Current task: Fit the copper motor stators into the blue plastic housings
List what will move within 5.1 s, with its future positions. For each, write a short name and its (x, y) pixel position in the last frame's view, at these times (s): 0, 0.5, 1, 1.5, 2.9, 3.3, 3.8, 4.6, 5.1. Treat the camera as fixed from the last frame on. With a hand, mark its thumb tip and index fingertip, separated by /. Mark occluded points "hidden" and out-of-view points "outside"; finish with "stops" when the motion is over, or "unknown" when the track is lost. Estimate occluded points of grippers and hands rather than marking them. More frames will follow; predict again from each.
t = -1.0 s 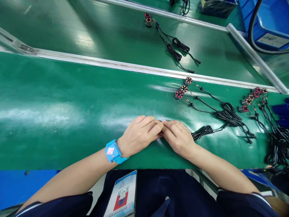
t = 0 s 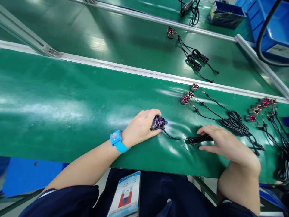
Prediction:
blue housing with stator and black cable: (159, 123) (103, 94) (77, 83) stops
pair of copper stators with black cables: (171, 32) (171, 32) (171, 32) (194, 28) (233, 61) (187, 62) (151, 84) (147, 86) (147, 86)
left hand: (160, 128)/(161, 116) (99, 94)/(108, 88) unknown
right hand: (201, 146)/(200, 134) (164, 173)/(153, 149) (188, 88)/(193, 75) (210, 70)/(213, 66) (247, 106)/(251, 104) (226, 94)/(228, 90) (203, 99)/(207, 95) outside outside

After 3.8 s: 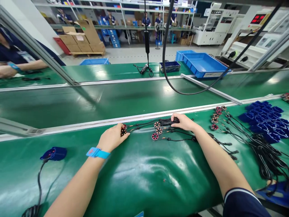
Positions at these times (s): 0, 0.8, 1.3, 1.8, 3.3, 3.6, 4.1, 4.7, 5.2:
red copper stator with black cable: (155, 137) (155, 137) (155, 137) (155, 137) (146, 166) (148, 168) (149, 169) (147, 172) (146, 170)
blue plastic housing: hidden hidden hidden (192, 140) (149, 167) (148, 169) (149, 170) (149, 174) (149, 169)
blue plastic housing: hidden hidden hidden (182, 132) (127, 152) stops
left hand: (128, 132)/(123, 128) (176, 202)/(178, 187) (172, 196)/(176, 185) (156, 186)/(154, 170) (151, 177)/(150, 154) (154, 176)/(150, 162) (153, 180)/(149, 161) (152, 179)/(150, 169) (153, 176)/(145, 169)
right hand: (172, 125)/(173, 121) (270, 135)/(270, 132) (264, 133)/(263, 131) (193, 139)/(189, 136) (155, 170)/(148, 172) (157, 171)/(153, 171) (158, 176)/(153, 169) (161, 168)/(156, 164) (154, 169)/(151, 167)

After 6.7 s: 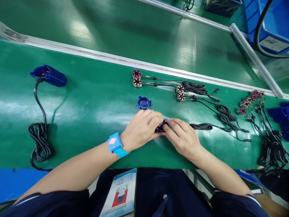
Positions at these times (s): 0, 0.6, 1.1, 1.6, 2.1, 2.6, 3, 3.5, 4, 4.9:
red copper stator with black cable: (160, 126) (165, 123) (165, 123) (160, 124) (158, 126) (161, 126) (159, 123) (133, 118) (55, 82) (55, 82)
copper stator with black cable: (181, 96) (181, 96) (181, 96) (181, 96) (181, 96) (181, 96) (181, 96) (181, 96) (181, 96) (173, 115)
blue plastic housing: (160, 127) (164, 123) (165, 122) (160, 124) (158, 127) (162, 126) (159, 122) (133, 118) (62, 85) (62, 85)
blue plastic housing: (144, 104) (144, 104) (144, 104) (144, 104) (144, 104) (144, 104) (144, 104) (144, 104) (144, 104) (151, 116)
left hand: (165, 131)/(163, 123) (163, 131)/(166, 129) (163, 133)/(167, 127) (158, 131)/(159, 118) (160, 133)/(160, 121) (161, 130)/(161, 122) (154, 133)/(159, 122) (126, 125)/(141, 119) (121, 132)/(115, 137) (156, 123)/(158, 109)
right hand: (166, 133)/(162, 126) (167, 131)/(167, 128) (166, 131)/(170, 129) (164, 133)/(166, 125) (164, 131)/(159, 121) (164, 132)/(163, 128) (162, 135)/(161, 126) (186, 137)/(187, 130) (164, 143)/(160, 133) (170, 123)/(168, 109)

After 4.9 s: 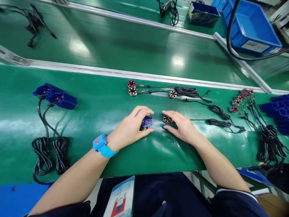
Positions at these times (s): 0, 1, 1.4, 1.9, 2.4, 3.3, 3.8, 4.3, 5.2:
copper stator with black cable: (168, 119) (166, 121) (158, 129) (159, 129) (156, 129) (156, 129) (155, 128) (154, 128) (151, 126)
blue plastic housing: (147, 122) (154, 126) (156, 130) (157, 130) (155, 130) (156, 130) (155, 128) (154, 129) (151, 127)
left hand: (152, 128)/(153, 114) (155, 135)/(159, 111) (158, 137)/(162, 114) (158, 138)/(160, 118) (157, 137)/(159, 122) (161, 139)/(160, 133) (158, 135)/(152, 126) (160, 136)/(151, 126) (152, 131)/(152, 122)
right hand: (166, 126)/(162, 113) (173, 124)/(173, 122) (166, 129)/(163, 127) (170, 131)/(164, 132) (170, 134)/(161, 132) (172, 127)/(170, 122) (160, 129)/(162, 129) (155, 132)/(162, 131) (158, 134)/(154, 129)

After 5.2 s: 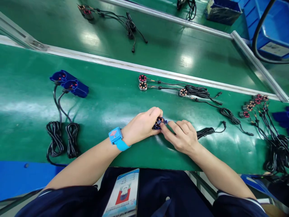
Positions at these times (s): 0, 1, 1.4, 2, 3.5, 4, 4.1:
copper stator with black cable: (159, 122) (162, 121) (162, 123) (160, 122) (109, 87) stops
blue plastic housing: (159, 123) (161, 120) (162, 124) (159, 123) (110, 89) stops
left hand: (159, 128)/(160, 119) (163, 128)/(167, 126) (161, 126)/(164, 119) (157, 128)/(156, 126) (114, 135)/(102, 138) (136, 62)/(134, 56) (142, 46)/(140, 37)
right hand: (166, 131)/(162, 125) (165, 130)/(170, 126) (162, 130)/(169, 125) (162, 130)/(164, 122) (157, 161)/(149, 145) (160, 149)/(154, 137) (160, 144)/(155, 135)

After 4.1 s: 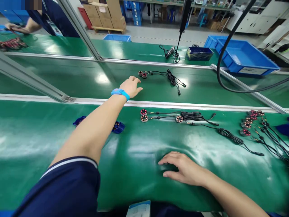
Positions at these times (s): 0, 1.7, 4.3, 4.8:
pair of copper stators with black cables: (143, 75) (143, 102) (139, 111) (139, 111)
left hand: (141, 89)/(140, 82) (145, 110)/(143, 111) (183, 175)/(181, 144) (180, 169)/(179, 151)
right hand: (164, 177)/(159, 165) (177, 112)/(174, 108) unknown

